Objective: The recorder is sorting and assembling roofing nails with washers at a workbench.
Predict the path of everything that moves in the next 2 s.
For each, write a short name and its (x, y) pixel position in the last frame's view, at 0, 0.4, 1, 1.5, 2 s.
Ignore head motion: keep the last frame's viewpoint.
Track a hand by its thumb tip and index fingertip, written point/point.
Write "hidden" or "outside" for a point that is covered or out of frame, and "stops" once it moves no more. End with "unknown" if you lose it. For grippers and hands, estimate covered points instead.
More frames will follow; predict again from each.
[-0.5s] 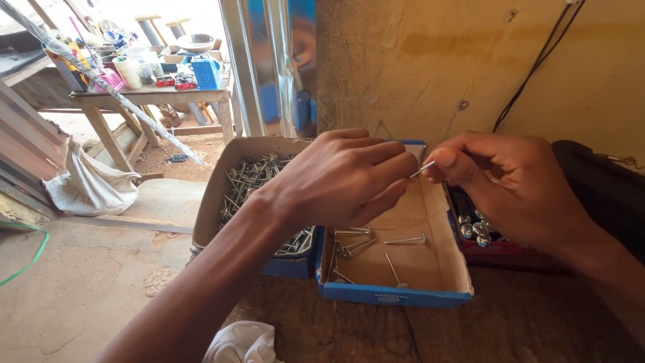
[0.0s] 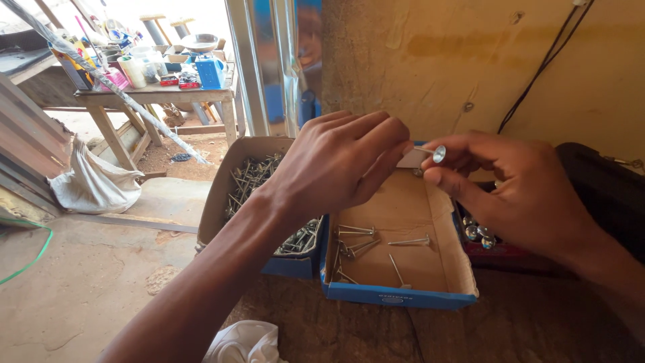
silver roofing nail with round head: (427, 151) (420, 146) (417, 162) (415, 155) (431, 163)
left hand: (404, 148)/(394, 145) (405, 151)/(391, 144) (405, 163)/(405, 155) (404, 147)/(391, 145) (418, 185)/(397, 180)
right hand: (434, 177)/(430, 153) (443, 167)/(435, 154) (430, 181)/(424, 160) (439, 180)/(430, 161) (458, 155)/(442, 161)

